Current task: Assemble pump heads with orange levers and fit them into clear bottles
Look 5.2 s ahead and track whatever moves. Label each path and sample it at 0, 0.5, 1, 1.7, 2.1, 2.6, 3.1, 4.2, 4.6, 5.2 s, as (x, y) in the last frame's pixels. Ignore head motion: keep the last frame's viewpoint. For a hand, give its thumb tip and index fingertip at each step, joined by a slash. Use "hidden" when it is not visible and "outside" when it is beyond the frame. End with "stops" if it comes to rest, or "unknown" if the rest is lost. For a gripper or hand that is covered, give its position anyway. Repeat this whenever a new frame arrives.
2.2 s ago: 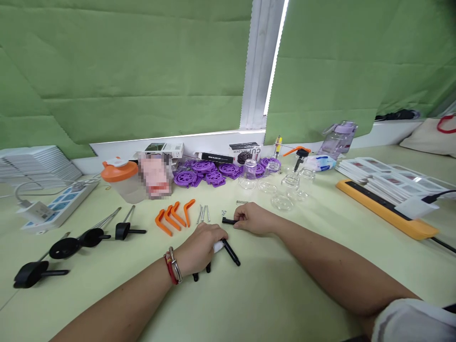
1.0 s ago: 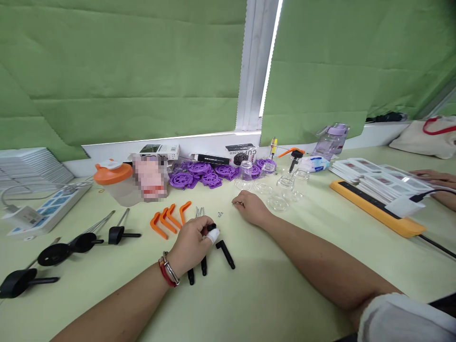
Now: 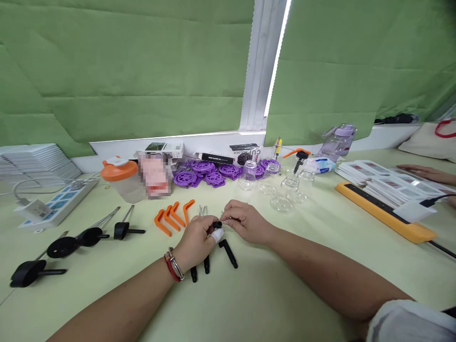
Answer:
black L-shaped nozzle: (217, 225) (217, 226) (217, 225) (216, 225) (216, 225) (216, 224) (215, 224) (242, 237) (240, 246) (235, 246)
small metal spring: hidden hidden (239, 202) (225, 217) hidden hidden hidden hidden hidden hidden
left hand: (220, 230)/(222, 228) (219, 230)/(221, 230) (220, 231)/(222, 227) (219, 230)/(222, 229) (219, 229)/(223, 231) (219, 229)/(220, 227) (218, 229)/(220, 227) (232, 290)/(251, 259) (231, 267)/(250, 244) (216, 224)/(216, 226)
right hand: (227, 222)/(220, 225) (227, 215)/(220, 217) (245, 204)/(237, 202) (226, 214)/(223, 204) (224, 224)/(215, 219) (235, 205)/(228, 203) (234, 226)/(233, 229) (238, 233)/(239, 227) (236, 232)/(236, 229) (230, 237)/(233, 234)

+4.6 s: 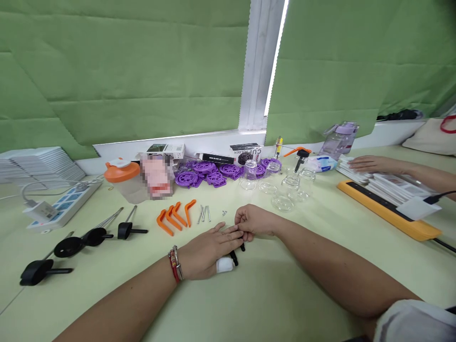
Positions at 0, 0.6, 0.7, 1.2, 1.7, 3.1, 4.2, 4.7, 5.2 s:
black L-shaped nozzle: (242, 244) (236, 245) (236, 245) (237, 249) (236, 248) hidden (249, 201) stops
black L-shaped nozzle: (234, 257) (234, 257) (234, 257) (233, 251) (229, 252) hidden hidden (244, 205) (244, 205)
black L-shaped nozzle: (206, 261) (206, 261) (206, 261) (220, 249) (224, 250) hidden hidden (238, 204) (238, 204)
black L-shaped nozzle: (195, 270) (195, 270) (195, 270) (216, 255) (219, 255) hidden hidden (233, 204) (233, 204)
black pump head with metal tube: (125, 230) (125, 230) (125, 230) (125, 230) (125, 230) (125, 230) (117, 236) (110, 220) (128, 220)
orange lever: (188, 209) (188, 209) (188, 209) (188, 209) (188, 209) (188, 209) (188, 209) (186, 208) (197, 190)
left hand: (232, 265)/(251, 242) (216, 223)/(217, 225) (210, 258)/(220, 229) (212, 256)/(225, 244) (216, 249)/(221, 240) (141, 186)/(140, 182) (132, 230)/(137, 219) (135, 224)/(142, 198) (158, 222)/(160, 210)
right hand: (237, 231)/(237, 228) (232, 236)/(234, 233) (230, 240)/(232, 231) (228, 241)/(231, 230) (224, 233)/(230, 231) (231, 209)/(226, 199) (220, 216)/(218, 208) (183, 214)/(189, 215) (198, 196)/(198, 202)

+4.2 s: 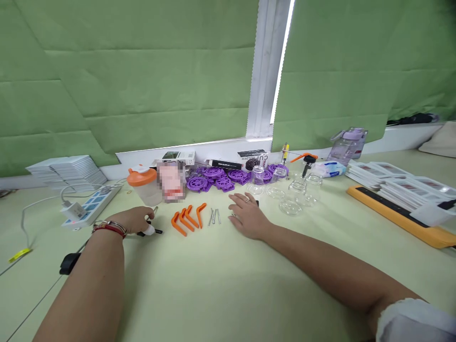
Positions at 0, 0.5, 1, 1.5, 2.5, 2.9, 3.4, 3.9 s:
black pump head with metal tube: (145, 230) (146, 213) (163, 211) (212, 219) (223, 223) (222, 227) (213, 216) (200, 210)
orange lever: (199, 211) (198, 210) (209, 193) (240, 203) (232, 216) (227, 224) (219, 213) (207, 203)
left hand: (151, 229)/(154, 219) (155, 222)/(160, 199) (176, 220)/(177, 210) (220, 226)/(220, 220) (232, 232)/(234, 223) (225, 244)/(234, 219) (210, 205)/(219, 207) (199, 198)/(208, 201)
right hand: (230, 217)/(228, 211) (196, 216)/(201, 217) (210, 198)/(210, 204) (245, 209)/(245, 211) (240, 220)/(237, 220) (236, 223)/(237, 227) (233, 221)/(232, 227) (225, 229)/(218, 227)

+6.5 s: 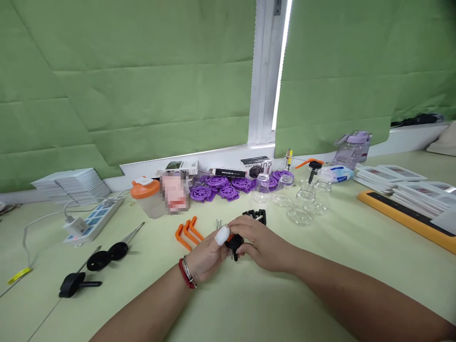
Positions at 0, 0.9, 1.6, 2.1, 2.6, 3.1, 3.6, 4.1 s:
black L-shaped nozzle: (264, 216) (264, 216) (264, 216) (266, 210) (241, 230) (236, 232) (233, 232) (231, 234)
black pump head with metal tube: (236, 243) (232, 250) (217, 230) (217, 229) (215, 226) stops
orange lever: (231, 237) (232, 239) (223, 214) (222, 214) (219, 210) (222, 210) (221, 210) (218, 212)
left hand: (227, 227)/(242, 233) (249, 264)/(252, 242) (225, 222)/(224, 229) (225, 221)/(223, 225) (221, 217)/(221, 221) (230, 235)/(224, 219) (229, 234)/(222, 221) (227, 231)/(213, 212)
right hand: (238, 249)/(226, 241) (245, 253)/(231, 253) (265, 209)/(269, 212) (270, 212)/(270, 213) (243, 233)/(241, 234) (241, 234)/(236, 235) (239, 235)/(227, 227) (233, 238)/(224, 232)

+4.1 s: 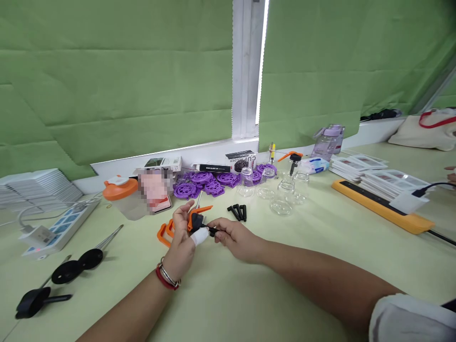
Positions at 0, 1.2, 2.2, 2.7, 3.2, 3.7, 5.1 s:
black L-shaped nozzle: (214, 231) (220, 249) (220, 251) (214, 248) (208, 246) (204, 244) (208, 243)
black pump head with metal tube: (197, 222) (208, 217) (209, 224) (205, 233) (208, 253) stops
orange lever: (199, 210) hidden hidden hidden (192, 265) stops
small silver screw: (225, 222) (225, 222) (225, 222) (225, 222) hidden hidden (214, 237)
left hand: (208, 229)/(194, 210) (226, 267)/(207, 206) (230, 264)/(212, 212) (216, 241)/(208, 222) (211, 234)/(214, 236) (209, 231)/(217, 235) (213, 230)/(219, 238)
right hand: (216, 235)/(207, 229) (216, 237)/(208, 238) (217, 238)/(206, 238) (226, 218)/(221, 217) (226, 224)/(226, 229) (225, 225)/(225, 227) (214, 243)/(212, 238)

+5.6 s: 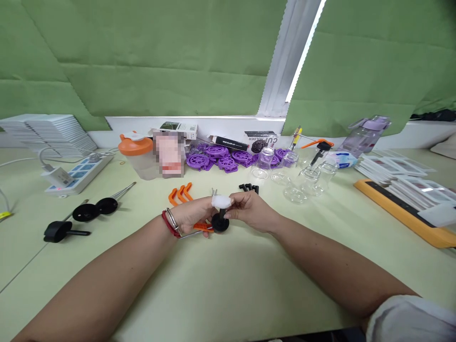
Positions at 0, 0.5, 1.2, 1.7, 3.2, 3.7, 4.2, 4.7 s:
left hand: (229, 203)/(228, 216) (230, 204)/(227, 216) (230, 205)/(226, 215) (229, 207)/(228, 215) (227, 200)/(229, 211) (226, 200)/(231, 209) stops

